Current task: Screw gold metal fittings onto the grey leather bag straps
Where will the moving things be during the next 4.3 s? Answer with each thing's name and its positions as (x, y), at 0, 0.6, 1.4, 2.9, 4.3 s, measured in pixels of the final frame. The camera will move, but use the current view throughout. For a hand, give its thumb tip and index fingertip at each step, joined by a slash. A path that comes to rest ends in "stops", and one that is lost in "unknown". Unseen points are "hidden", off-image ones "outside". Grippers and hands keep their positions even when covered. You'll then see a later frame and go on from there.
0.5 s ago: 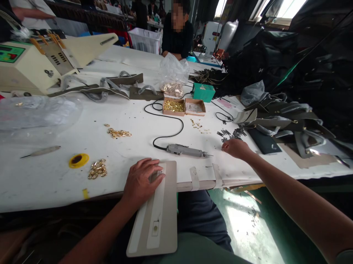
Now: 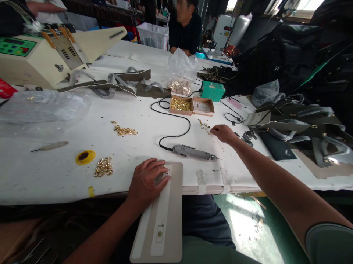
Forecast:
grey leather panel with wrapped handle: (160, 211) (160, 211) (160, 212) (160, 212) (171, 180)
left hand: (166, 176)/(167, 173) (166, 176)/(167, 173) (165, 176)/(167, 172) (166, 175)/(167, 172) (173, 187)/(169, 176)
right hand: (211, 132)/(211, 134) (211, 131)/(212, 134) (213, 130)/(214, 133) (216, 142)/(214, 143) unknown

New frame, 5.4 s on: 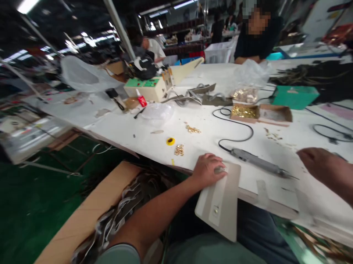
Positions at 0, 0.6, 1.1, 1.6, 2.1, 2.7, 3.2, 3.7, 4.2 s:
grey corded electric screwdriver: (258, 162) (258, 162) (258, 162) (258, 162) (256, 160) (265, 144) (253, 144) (251, 145) (247, 145)
right hand: (305, 158)/(305, 162) (229, 168)/(229, 173) (228, 168)/(230, 171) (228, 168)/(230, 171) (250, 164)/(253, 159) (257, 143)/(249, 148) (231, 146)/(237, 157) (227, 148)/(235, 158) (224, 151)/(231, 159)

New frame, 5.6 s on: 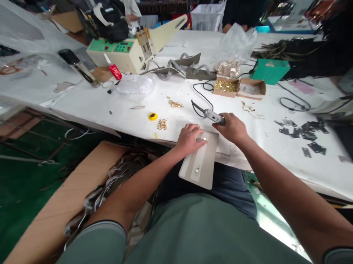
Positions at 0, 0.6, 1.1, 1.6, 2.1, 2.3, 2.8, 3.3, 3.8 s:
grey leather panel with wrapped handle: (199, 159) (195, 162) (194, 157) (201, 153) (205, 156) (206, 157) (202, 152) (209, 149) (199, 145)
grey corded electric screwdriver: (220, 120) (224, 125) stops
left hand: (205, 142)/(203, 135) (201, 145)/(202, 141) (191, 142)/(193, 141) (199, 142)/(203, 144) (205, 145)/(206, 149) (211, 156)/(207, 150) (208, 153)/(204, 149) (206, 144)/(205, 140) (199, 142)/(201, 142)
right hand: (214, 125)/(218, 118) (204, 161)/(205, 147) (206, 148)/(206, 142) (208, 146)/(208, 142) (211, 149)/(206, 146) (209, 147)/(208, 146) (209, 152)/(207, 146) (220, 139)/(220, 149) (211, 158)/(212, 153)

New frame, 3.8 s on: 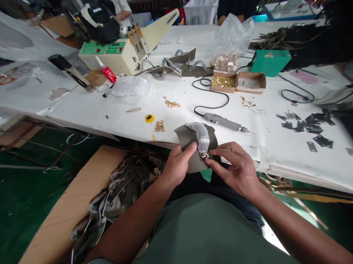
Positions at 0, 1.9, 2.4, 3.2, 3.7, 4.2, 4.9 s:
grey leather panel with wrapped handle: (197, 147) (320, 173) hidden hidden hidden hidden hidden
grey leather panel with wrapped handle: (196, 70) (196, 70) (196, 70) (191, 70) (183, 57) (164, 164) (161, 160)
left hand: (197, 144)/(199, 142) (215, 135)/(210, 141) (205, 134)/(205, 136) unknown
right hand: (210, 160)/(211, 154) outside/(323, 157) (277, 115)/(269, 119) (191, 67)/(194, 59) (189, 54)/(200, 46) (163, 126)/(163, 124) (162, 123)/(160, 124)

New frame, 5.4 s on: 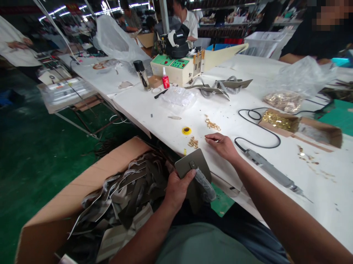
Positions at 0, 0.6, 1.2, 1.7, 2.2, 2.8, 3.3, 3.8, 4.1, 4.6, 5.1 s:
grey leather panel with wrapped handle: (195, 180) (217, 181) (218, 180) (219, 180) (224, 177) (233, 177) (236, 205) (241, 206) (242, 209) (237, 206) (239, 207)
gold metal fitting: (207, 138) (223, 172) (226, 175) (225, 176) (231, 174) hidden hidden hidden hidden hidden hidden
left hand: (196, 170)/(194, 167) (219, 180)/(215, 178) (221, 184)/(218, 183) (219, 183)/(219, 181) (225, 185)/(226, 179) (242, 207)/(232, 170) (236, 175)/(237, 169) (247, 177)/(245, 163) (243, 177)/(244, 166) (241, 176)/(248, 167) (242, 177)/(247, 174)
right hand: (207, 139)/(206, 138) (225, 176)/(223, 167) (227, 179)/(228, 181) (228, 181)/(227, 181) (235, 178)/(235, 180) (227, 194)/(232, 175) (248, 180)/(239, 175) (253, 180)/(250, 184) (249, 181)/(251, 187) (247, 179)/(249, 182) (255, 177)/(255, 178)

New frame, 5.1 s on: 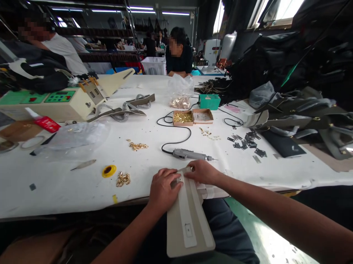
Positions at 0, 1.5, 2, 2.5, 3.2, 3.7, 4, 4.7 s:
grey leather panel with wrapped handle: (188, 213) (186, 212) (186, 212) (186, 213) (185, 213) (185, 198) (184, 202) (190, 212)
right hand: (186, 175)/(187, 175) (237, 155)/(238, 156) (237, 155)/(238, 155) (230, 149)/(231, 149) (222, 143)/(222, 144) (221, 143)/(220, 145) (221, 141)/(221, 144) (188, 175)/(191, 178)

